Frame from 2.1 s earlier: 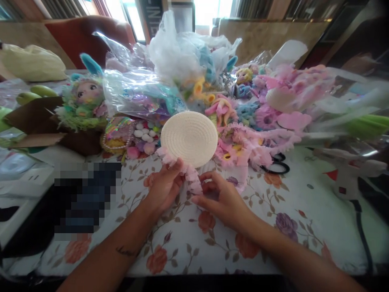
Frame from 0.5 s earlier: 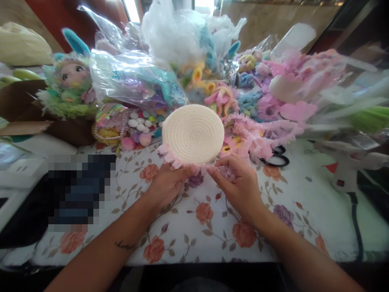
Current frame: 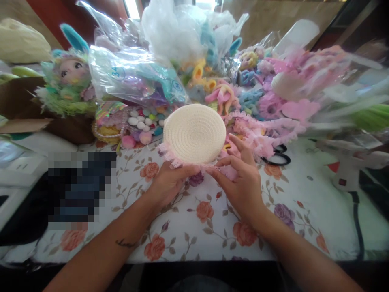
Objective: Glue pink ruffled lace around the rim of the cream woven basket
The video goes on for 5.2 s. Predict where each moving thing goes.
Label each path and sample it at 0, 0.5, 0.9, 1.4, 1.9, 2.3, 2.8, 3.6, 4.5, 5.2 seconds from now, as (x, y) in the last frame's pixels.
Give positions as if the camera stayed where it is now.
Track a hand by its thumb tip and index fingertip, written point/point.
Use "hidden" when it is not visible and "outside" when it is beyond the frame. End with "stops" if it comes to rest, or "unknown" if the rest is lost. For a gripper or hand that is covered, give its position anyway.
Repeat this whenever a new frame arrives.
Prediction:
cream woven basket: (194, 134) (196, 135) (198, 136) (200, 138) (208, 141) (211, 141) (210, 141) (219, 140) stops
pink ruffled lace strip: (197, 168) (197, 169) (198, 169) (199, 171) (204, 175) (205, 175) (202, 175) (205, 172) stops
left hand: (202, 166)/(201, 155) (202, 166)/(201, 154) (203, 167)/(201, 152) (203, 168)/(201, 158) (205, 172)/(202, 153) (208, 172)/(198, 152) (205, 171)/(203, 155) (206, 165)/(201, 167) (203, 163)/(198, 175) (203, 164)/(200, 175)
right hand: (209, 166)/(216, 170) (209, 167)/(215, 170) (209, 166)/(216, 170) (209, 166)/(227, 156) (208, 170)/(229, 132) (205, 171)/(221, 138) (204, 172)/(222, 135) (211, 166)/(237, 130) (209, 167)/(232, 134) (209, 166)/(226, 135)

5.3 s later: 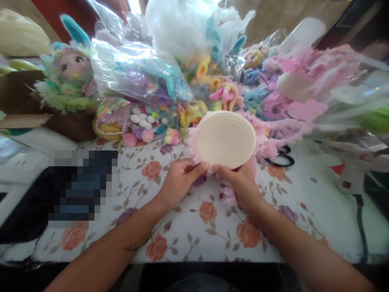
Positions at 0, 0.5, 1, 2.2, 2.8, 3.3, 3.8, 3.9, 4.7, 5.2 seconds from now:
cream woven basket: (225, 140) (222, 141) (226, 140) (226, 140) (223, 143) (230, 139) (232, 139) (234, 138) (234, 135) (221, 140)
pink ruffled lace strip: (209, 171) (207, 171) (208, 170) (210, 171) (208, 173) (209, 167) (209, 165) (210, 164) (211, 161) (207, 168)
left hand: (210, 164)/(205, 174) (204, 162)/(195, 175) (204, 159)/(201, 168) (212, 164)/(212, 170) (211, 166)/(207, 177) (209, 159)/(206, 163) (174, 143)/(178, 147) (177, 143)/(183, 150) (204, 163)/(207, 163) (204, 164)/(207, 164)

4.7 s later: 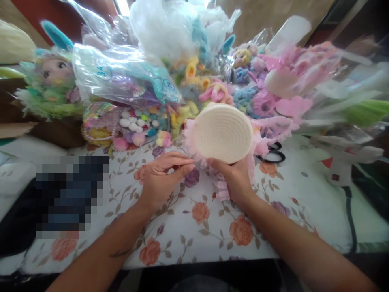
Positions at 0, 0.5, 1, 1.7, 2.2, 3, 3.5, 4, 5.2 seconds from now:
cream woven basket: (222, 135) (209, 141) (225, 134) (231, 131) (228, 131) (225, 132) (212, 138) (209, 143) (208, 144)
pink ruffled lace strip: (201, 161) (196, 169) (204, 161) (209, 157) (207, 158) (204, 160) (202, 170) (200, 176) (199, 175)
left hand: (193, 165)/(195, 164) (193, 165)/(196, 165) (150, 143)/(153, 153) (177, 151)/(174, 149) (168, 152)/(169, 163) (180, 152)/(179, 171) (201, 161)/(199, 175) (198, 162)/(195, 171) (192, 155)/(189, 157)
right hand: (210, 159)/(229, 131) (203, 166)/(221, 141) (212, 158)/(232, 130) (217, 153)/(232, 129) unknown

